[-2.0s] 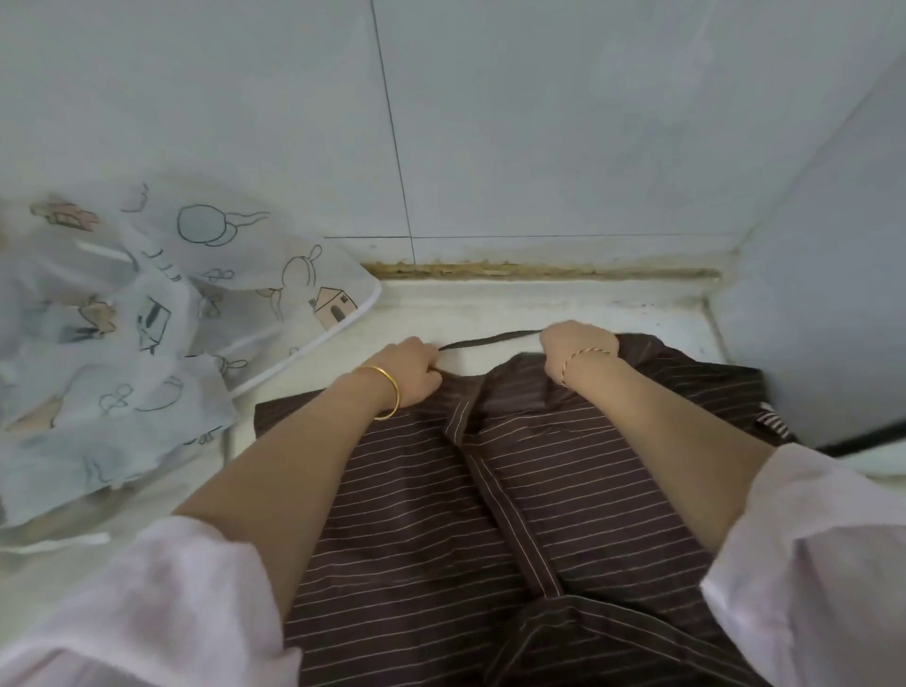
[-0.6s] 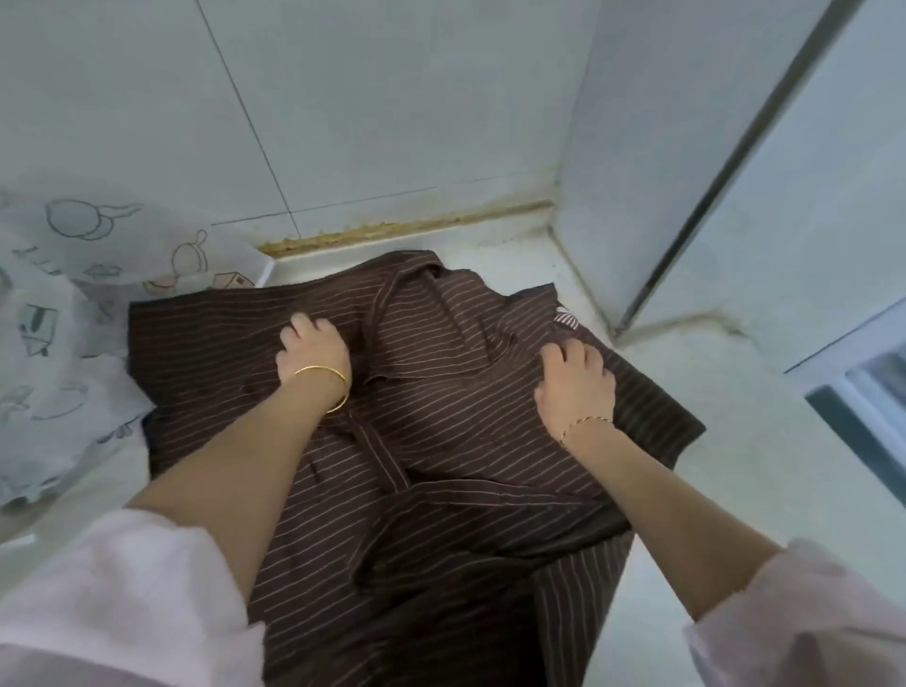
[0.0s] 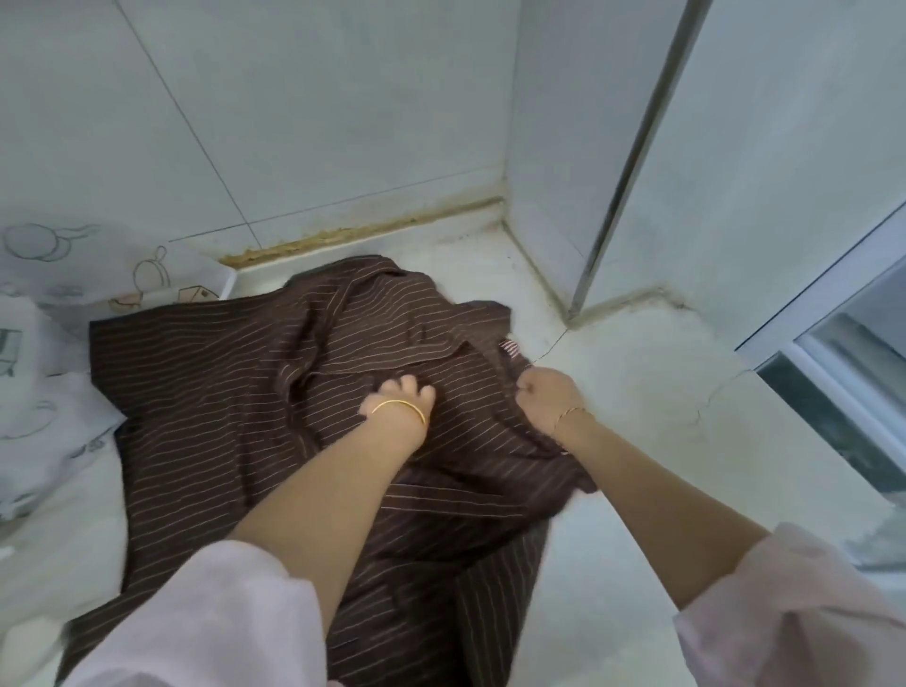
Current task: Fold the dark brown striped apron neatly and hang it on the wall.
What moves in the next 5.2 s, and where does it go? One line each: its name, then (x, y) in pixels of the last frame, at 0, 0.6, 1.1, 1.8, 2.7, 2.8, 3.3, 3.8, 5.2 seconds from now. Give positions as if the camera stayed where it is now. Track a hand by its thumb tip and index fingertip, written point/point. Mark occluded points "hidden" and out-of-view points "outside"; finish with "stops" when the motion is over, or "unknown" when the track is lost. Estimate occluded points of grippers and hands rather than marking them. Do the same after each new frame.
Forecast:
dark brown striped apron: (333, 460) (324, 426) (377, 423) (400, 454) (372, 453) (370, 460) (361, 489) (348, 567) (375, 587)
left hand: (401, 444)/(420, 386) (477, 366)/(486, 308) (533, 300)/(545, 269) (361, 349)/(356, 330) (387, 386)/(379, 411) (423, 414)/(403, 456) (368, 584)/(347, 524) (412, 657)/(405, 632) (449, 650)/(440, 614)
right hand: (526, 389)/(523, 402) (519, 418)/(534, 425) (638, 403)/(621, 385) (457, 371)/(452, 342) (447, 403)/(440, 398) (452, 438)/(450, 439) (472, 524)/(457, 498) (512, 685)/outside (595, 651)/(548, 626)

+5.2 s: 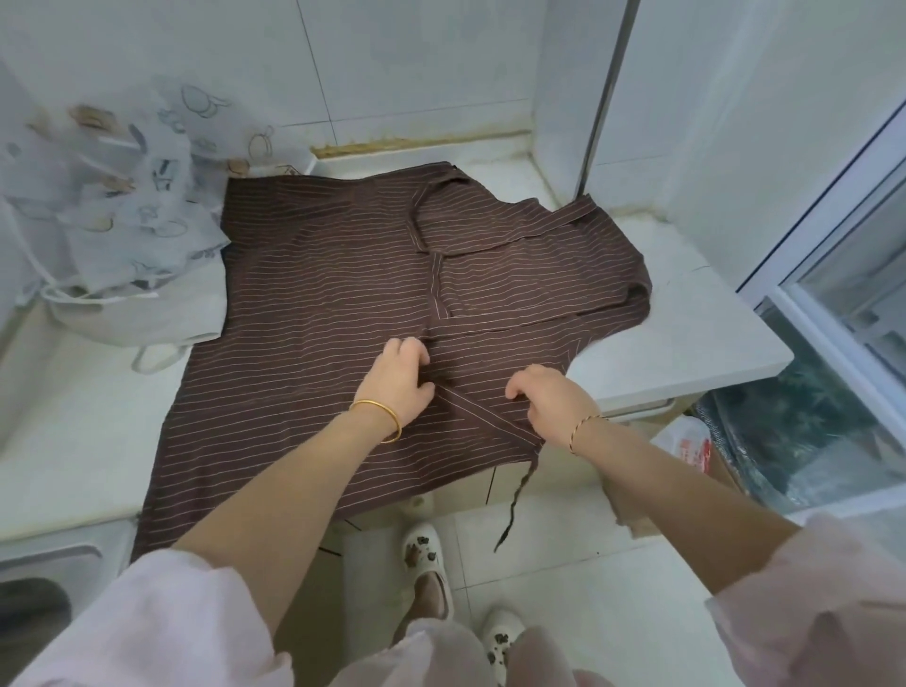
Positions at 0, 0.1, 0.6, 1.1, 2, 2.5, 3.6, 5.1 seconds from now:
dark brown striped apron: (389, 326) (391, 327) (394, 326) (403, 310) (413, 286) (411, 345) (363, 321) (424, 309)
left hand: (433, 379)/(430, 356) (460, 407)/(450, 398) (436, 429)/(464, 403) (430, 376)/(443, 366) (327, 343)/(337, 329) (280, 359)/(290, 344) (274, 256)/(284, 262) (425, 203)/(420, 208)
right hand: (535, 401)/(505, 386) (540, 403)/(510, 383) (548, 447)/(509, 417) (453, 446)/(469, 360) (531, 309)/(512, 289) (509, 270)/(508, 281) (356, 250)/(361, 229) (483, 239)/(478, 250)

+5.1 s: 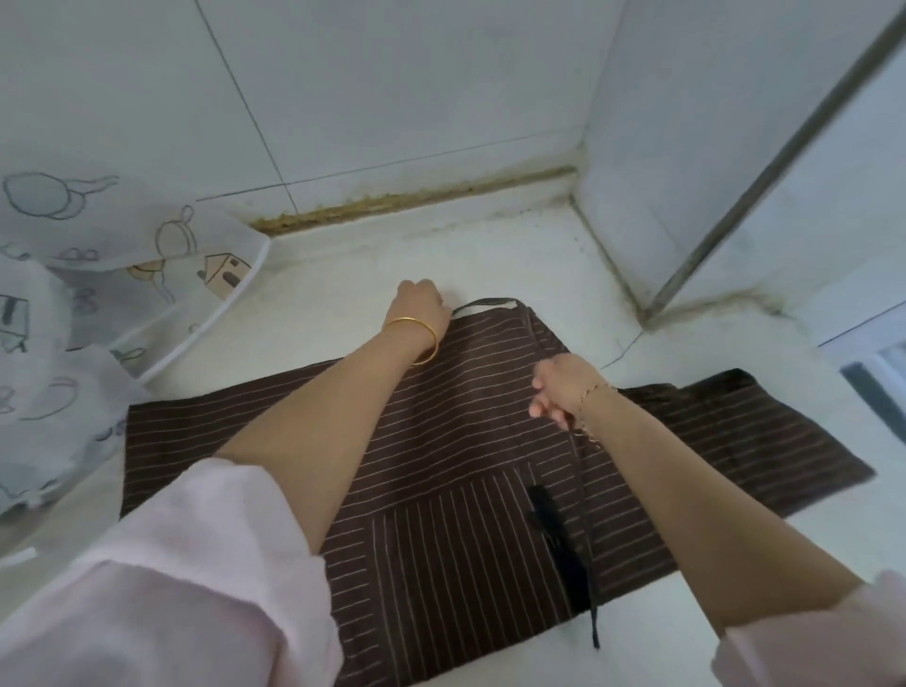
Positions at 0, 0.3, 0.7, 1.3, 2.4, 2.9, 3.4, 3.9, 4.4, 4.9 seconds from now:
dark brown striped apron: (460, 482) (481, 459) (482, 458) (477, 457) (466, 454) (452, 461) (448, 467) (457, 444) (490, 446) (522, 433)
left hand: (443, 303)/(433, 303) (450, 302)/(448, 302) (460, 234)/(486, 207) (425, 310)/(407, 326) (380, 339)/(365, 335) (390, 430)/(374, 388) (256, 473)/(230, 437) (615, 413)/(600, 364) (728, 379)/(697, 366) (759, 356)/(756, 356)
right hand: (540, 372)/(533, 390) (551, 285)/(548, 299) (572, 169)/(519, 228) (517, 301)/(523, 287) (516, 286)/(527, 288) (470, 400)/(470, 365) (429, 450)/(429, 406) (629, 439)/(635, 403) (810, 386)/(794, 385) (784, 380)/(780, 391)

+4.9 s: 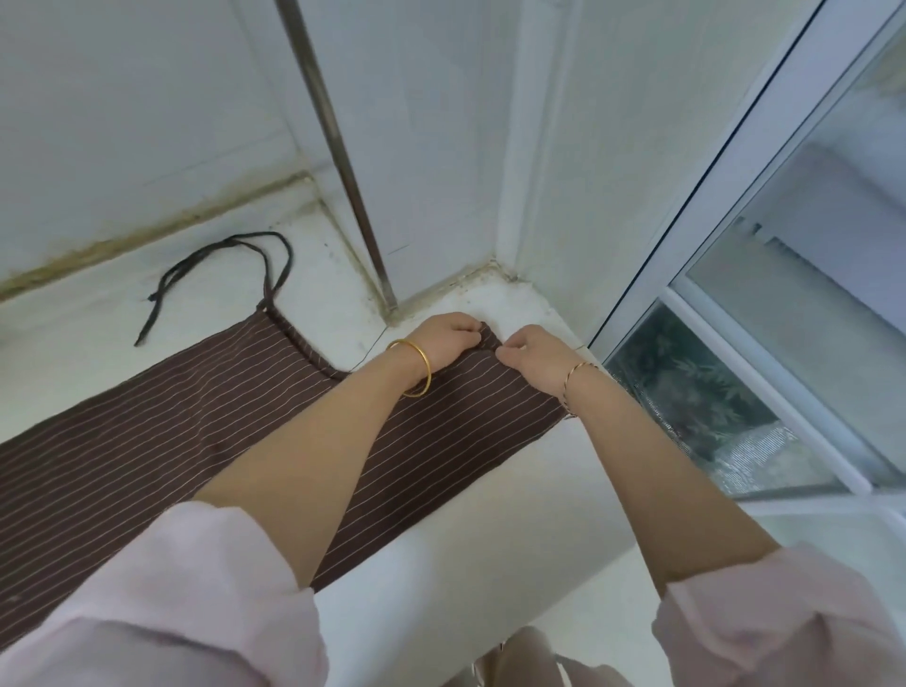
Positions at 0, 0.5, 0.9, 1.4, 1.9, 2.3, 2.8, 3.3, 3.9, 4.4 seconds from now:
left hand: (479, 331)/(488, 329) (474, 335)/(487, 336) (479, 343)/(491, 335) (440, 338)/(437, 344) (441, 378)/(430, 360) (459, 362)/(444, 355) (448, 361)/(447, 355) (451, 353)/(446, 347) (445, 362)/(448, 355) (446, 392)/(432, 352)
right hand: (499, 350)/(497, 362) (492, 362)/(488, 365) (491, 353)/(492, 343) (501, 332)/(473, 322) (497, 333)/(508, 322) (514, 318)/(538, 350) (509, 328)/(525, 345) (509, 322)/(525, 348) (525, 312)/(528, 328) (471, 371)/(476, 344)

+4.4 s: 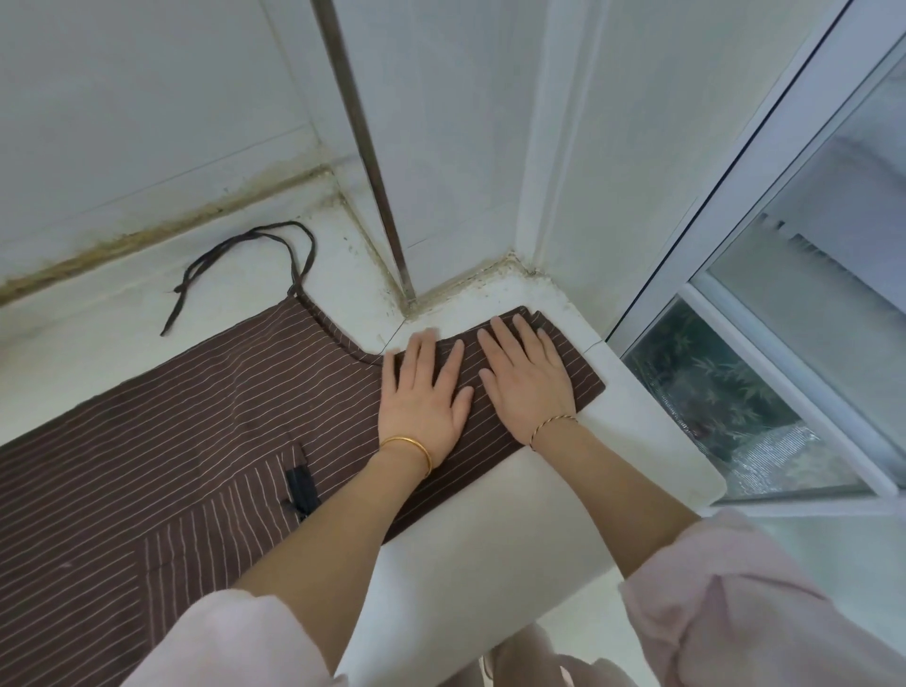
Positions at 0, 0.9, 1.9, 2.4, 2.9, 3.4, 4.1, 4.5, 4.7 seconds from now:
dark brown striped apron: (241, 453) (309, 439) (240, 483) (218, 498) (260, 471) (232, 482) (272, 551) (251, 459) (250, 463)
left hand: (464, 385)/(450, 345) (275, 464)/(257, 424) (205, 667)/(191, 611) (194, 627)/(178, 629) (115, 426)/(100, 391) (88, 409)/(120, 381) outside/(137, 652) (73, 567)/(106, 518) (70, 597)/(110, 554)
right hand: (488, 364)/(493, 338) (360, 442)/(353, 395) (289, 504)/(277, 462) (250, 537)/(258, 487) (228, 483)/(220, 420) (229, 454)/(217, 376) (259, 601)/(267, 583) (224, 505)/(219, 472) (259, 520)/(231, 493)

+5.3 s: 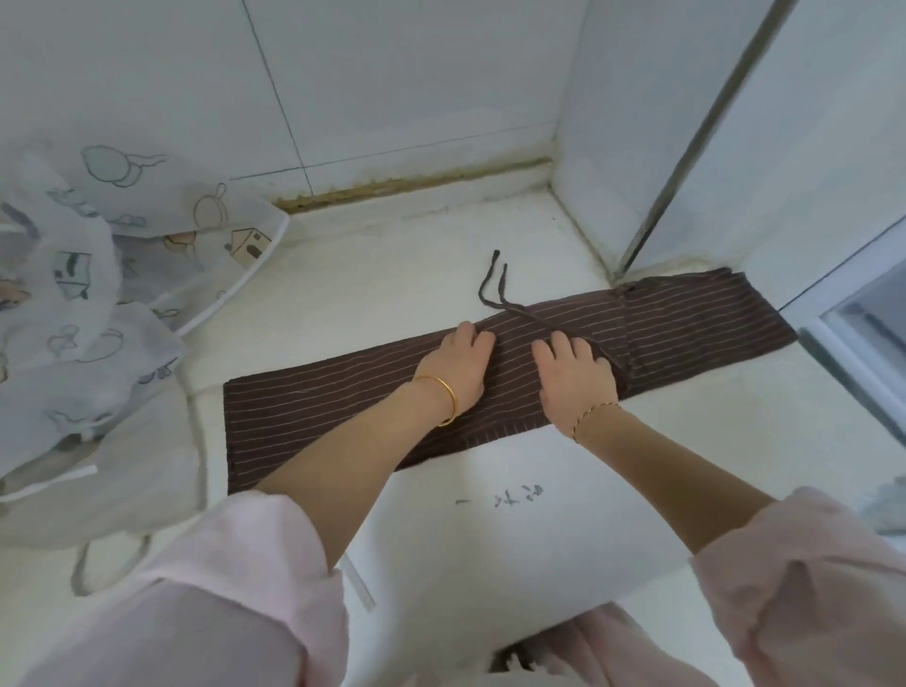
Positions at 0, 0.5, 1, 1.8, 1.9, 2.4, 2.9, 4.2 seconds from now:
dark brown striped apron: (510, 375) (534, 361) (536, 364) (530, 371) (529, 370) (530, 369) (516, 364) (499, 351)
left hand: (475, 374)/(490, 333) (544, 362)/(527, 355) (548, 405)/(558, 391) (517, 361)/(516, 342) (525, 360)/(514, 339) (553, 346)/(529, 315) (533, 348)/(510, 311) (480, 329)/(469, 298)
right hand: (547, 386)/(539, 341) (660, 438)/(664, 450) (654, 413)/(648, 387) (548, 347)/(552, 318) (547, 346)/(553, 317) (615, 333)/(630, 339) (590, 341)/(603, 340) (607, 399)/(603, 392)

